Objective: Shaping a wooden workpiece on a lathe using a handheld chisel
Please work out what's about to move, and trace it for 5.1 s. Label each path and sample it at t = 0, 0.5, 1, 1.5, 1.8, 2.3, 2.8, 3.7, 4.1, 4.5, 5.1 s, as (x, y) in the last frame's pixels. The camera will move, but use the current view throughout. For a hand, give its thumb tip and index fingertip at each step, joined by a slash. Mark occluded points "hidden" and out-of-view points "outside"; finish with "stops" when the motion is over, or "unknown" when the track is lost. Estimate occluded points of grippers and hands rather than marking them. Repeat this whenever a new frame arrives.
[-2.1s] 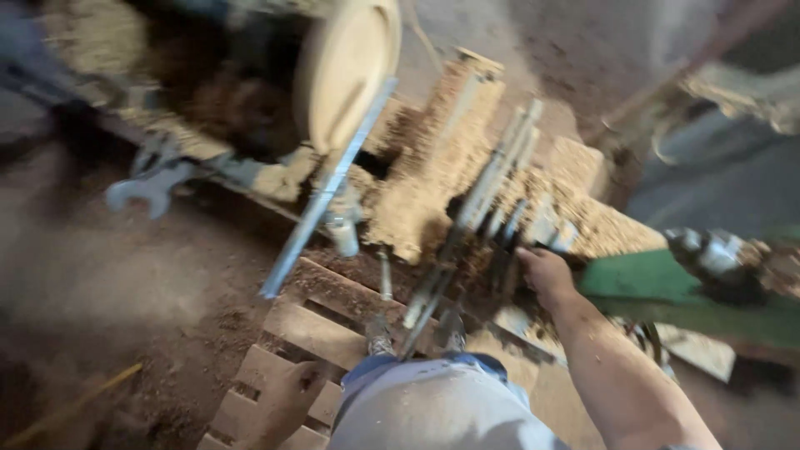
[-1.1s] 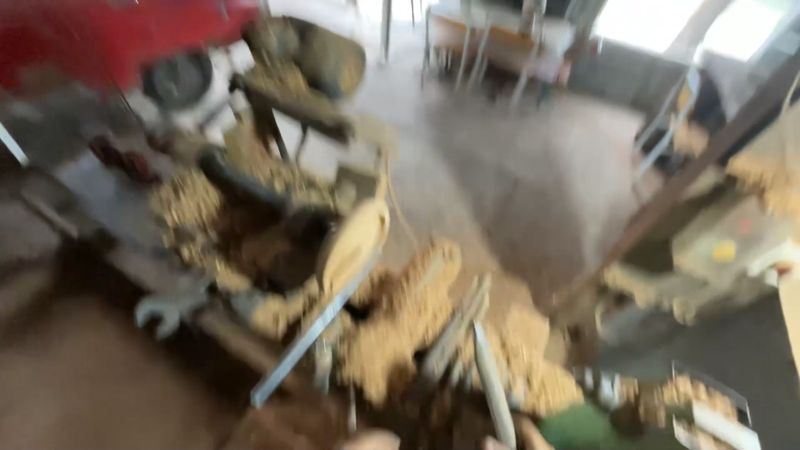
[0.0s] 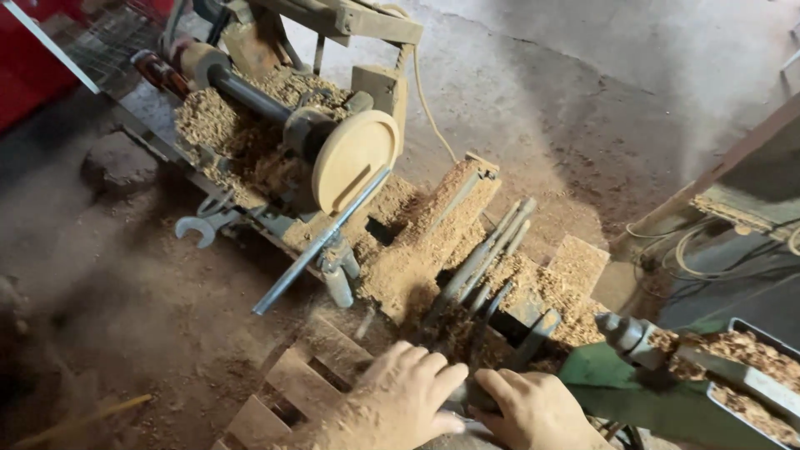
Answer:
flat pointed steel chisel: (468, 395) (379, 307) (415, 294) (409, 257) (419, 226) (417, 203) (415, 204) (410, 207) (408, 207) (408, 206) (405, 202)
left hand: (464, 415)/(461, 369) (394, 340)/(387, 329) (421, 306)/(466, 274) (395, 252)/(404, 289) (407, 221)/(430, 242) (411, 200)/(412, 230) (396, 178)/(404, 171) (389, 172)/(392, 182) stops
right hand: (477, 407)/(475, 379) (443, 381)/(454, 332) (513, 329)/(463, 292) (463, 259)/(437, 243) (484, 261)/(447, 214) (472, 215)/(440, 194) (470, 238)/(433, 210) (466, 243)/(430, 213) (467, 240)/(427, 210) (466, 243)/(428, 212) (466, 228)/(425, 204)

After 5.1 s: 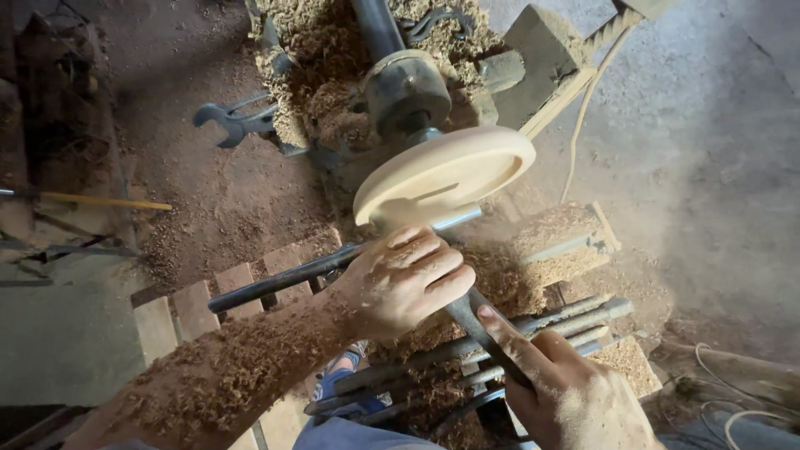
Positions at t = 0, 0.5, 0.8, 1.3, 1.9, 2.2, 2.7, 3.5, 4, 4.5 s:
left hand: (455, 275)/(449, 281) (456, 275)/(448, 281) (454, 261)/(451, 281) (453, 278)/(446, 285) (456, 266)/(447, 284) (446, 255)/(453, 278) (452, 264)/(448, 280) (447, 266)/(442, 284) (455, 254)/(450, 280) (440, 261)/(441, 284)

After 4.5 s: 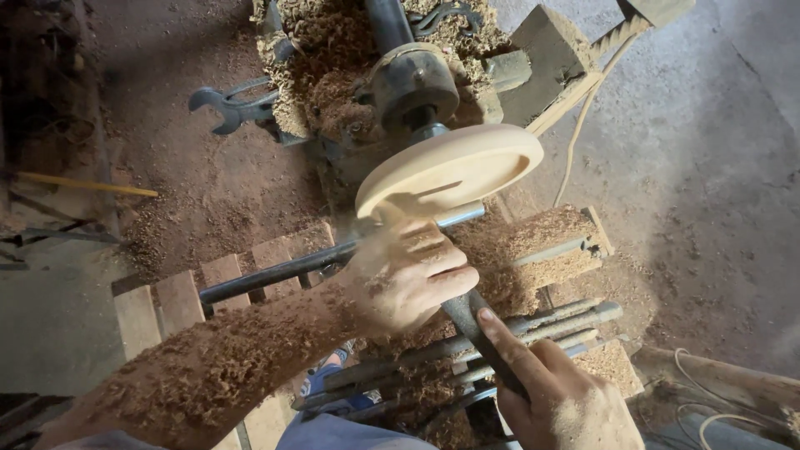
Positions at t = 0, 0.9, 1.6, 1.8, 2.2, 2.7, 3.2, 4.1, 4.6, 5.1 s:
left hand: (448, 259)/(447, 283) (460, 264)/(454, 282) (461, 272)/(460, 281) (461, 269)/(453, 279) (448, 251)/(450, 279) (452, 252)/(456, 283) (460, 258)/(454, 284) (465, 262)/(458, 281) (459, 263)/(454, 283) (455, 258)/(457, 281)

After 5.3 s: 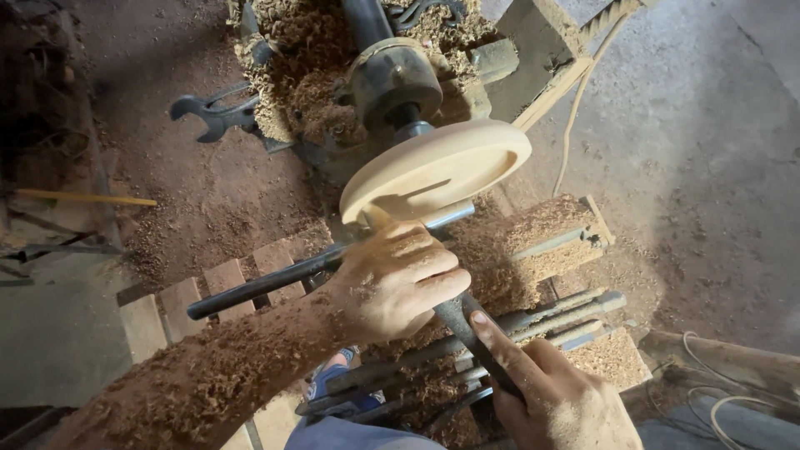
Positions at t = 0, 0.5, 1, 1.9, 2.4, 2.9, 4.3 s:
left hand: (436, 263)/(443, 288) (442, 265)/(441, 287) (449, 256)/(450, 281) (449, 263)/(443, 286) (441, 279)/(445, 289) stops
right hand: (511, 389)/(483, 321) (513, 388)/(483, 320) (514, 380)/(485, 317) (519, 389)/(483, 323) (512, 388)/(484, 321) (511, 384)/(483, 321) (516, 367)/(478, 321)

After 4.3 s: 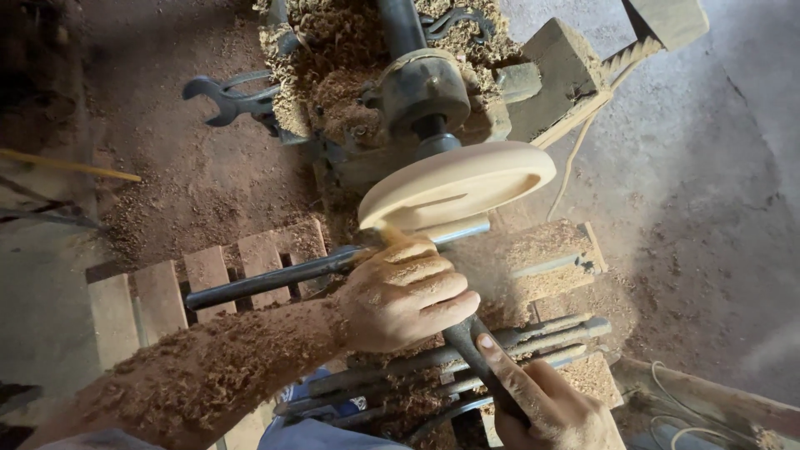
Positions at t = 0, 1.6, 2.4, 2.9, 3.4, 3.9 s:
flat pointed steel chisel: (462, 331) outside outside outside (448, 449) (448, 449)
left hand: (464, 293)/(463, 298) outside outside (67, 439)/(89, 427) outside outside
right hand: (516, 389)/(486, 341) outside outside outside outside outside

